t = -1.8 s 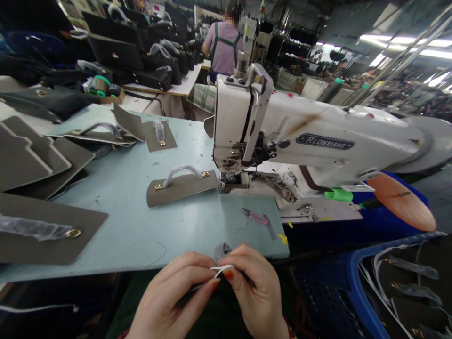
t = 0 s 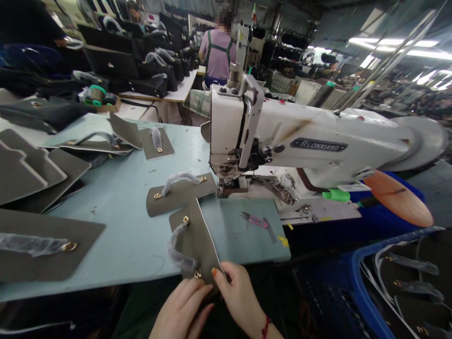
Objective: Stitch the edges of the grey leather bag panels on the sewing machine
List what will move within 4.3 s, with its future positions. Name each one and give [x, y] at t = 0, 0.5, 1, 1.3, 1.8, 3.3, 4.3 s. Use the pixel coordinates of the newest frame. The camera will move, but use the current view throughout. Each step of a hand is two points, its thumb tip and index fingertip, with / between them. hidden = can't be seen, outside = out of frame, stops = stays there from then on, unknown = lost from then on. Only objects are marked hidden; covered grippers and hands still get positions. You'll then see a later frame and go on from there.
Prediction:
grey leather bag panel with wrapped handle: [196, 245] [179, 232] [202, 181] [204, 190] [206, 189] [202, 185] [181, 172]
left hand: [207, 305]/[211, 292] [195, 258]/[201, 244] [211, 187]/[209, 193] [216, 178]/[213, 182] [216, 182]/[217, 184] [214, 182]/[208, 188] [216, 184]/[214, 194]
right hand: [212, 268]/[219, 288] [202, 264]/[203, 284] [216, 193]/[213, 211] [217, 186]/[210, 204] [219, 187]/[211, 205] [218, 191]/[209, 201] [222, 202]/[214, 210]

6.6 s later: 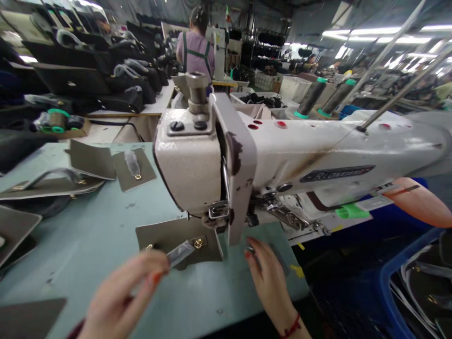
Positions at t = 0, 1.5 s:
grey leather bag panel with wrapped handle: [180, 242] [149, 253]
pink thread snips: [252, 250] [262, 253]
left hand: [165, 290]/[175, 285] [197, 239]/[200, 224]
right hand: [250, 252]/[246, 240] [213, 232]/[205, 233]

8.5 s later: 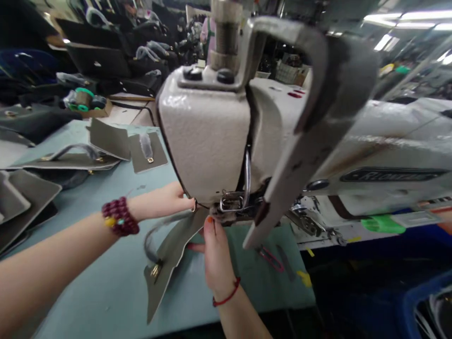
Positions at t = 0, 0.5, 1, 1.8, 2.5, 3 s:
grey leather bag panel with wrapped handle: [173, 252] [171, 260] [203, 286] [207, 294] [206, 273] [204, 257]
right hand: [209, 217]/[198, 213] [207, 219]/[204, 239] [215, 223]/[223, 241] [223, 274]/[218, 298] [221, 245]/[224, 272] [220, 226]/[213, 242]

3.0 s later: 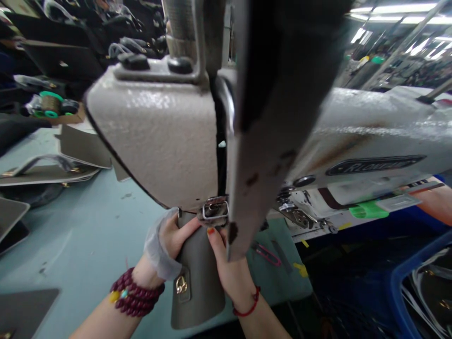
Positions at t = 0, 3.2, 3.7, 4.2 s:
grey leather bag panel with wrapped handle: [198, 264] [175, 229] [188, 246] [192, 247]
right hand: [213, 229]/[207, 246] [202, 222]/[193, 234] [204, 223]/[204, 245] [206, 223]/[209, 244]

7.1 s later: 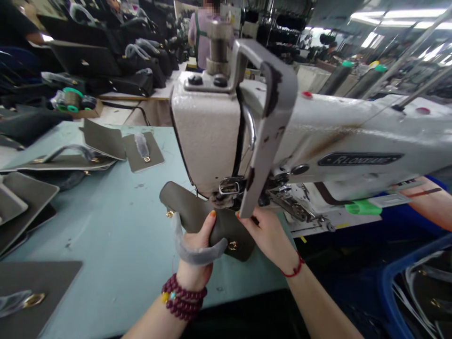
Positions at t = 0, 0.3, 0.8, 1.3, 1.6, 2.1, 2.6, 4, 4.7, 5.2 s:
grey leather bag panel with wrapped handle: [207, 224] [206, 220] [205, 218] [206, 218] [207, 220] [205, 223] [192, 222] [195, 214] [189, 205] hidden
left hand: [220, 217]/[211, 202] [215, 211]/[210, 201] [216, 207]/[211, 201] [217, 209]/[211, 195] [218, 206]/[215, 192] unknown
right hand: [238, 214]/[236, 216] [228, 211]/[228, 225] [230, 209]/[227, 218] [230, 215]/[229, 228] [228, 215]/[224, 228] [220, 219]/[213, 228] [217, 224]/[212, 241] [218, 215]/[211, 231] [210, 224]/[201, 239] [214, 230]/[208, 249]

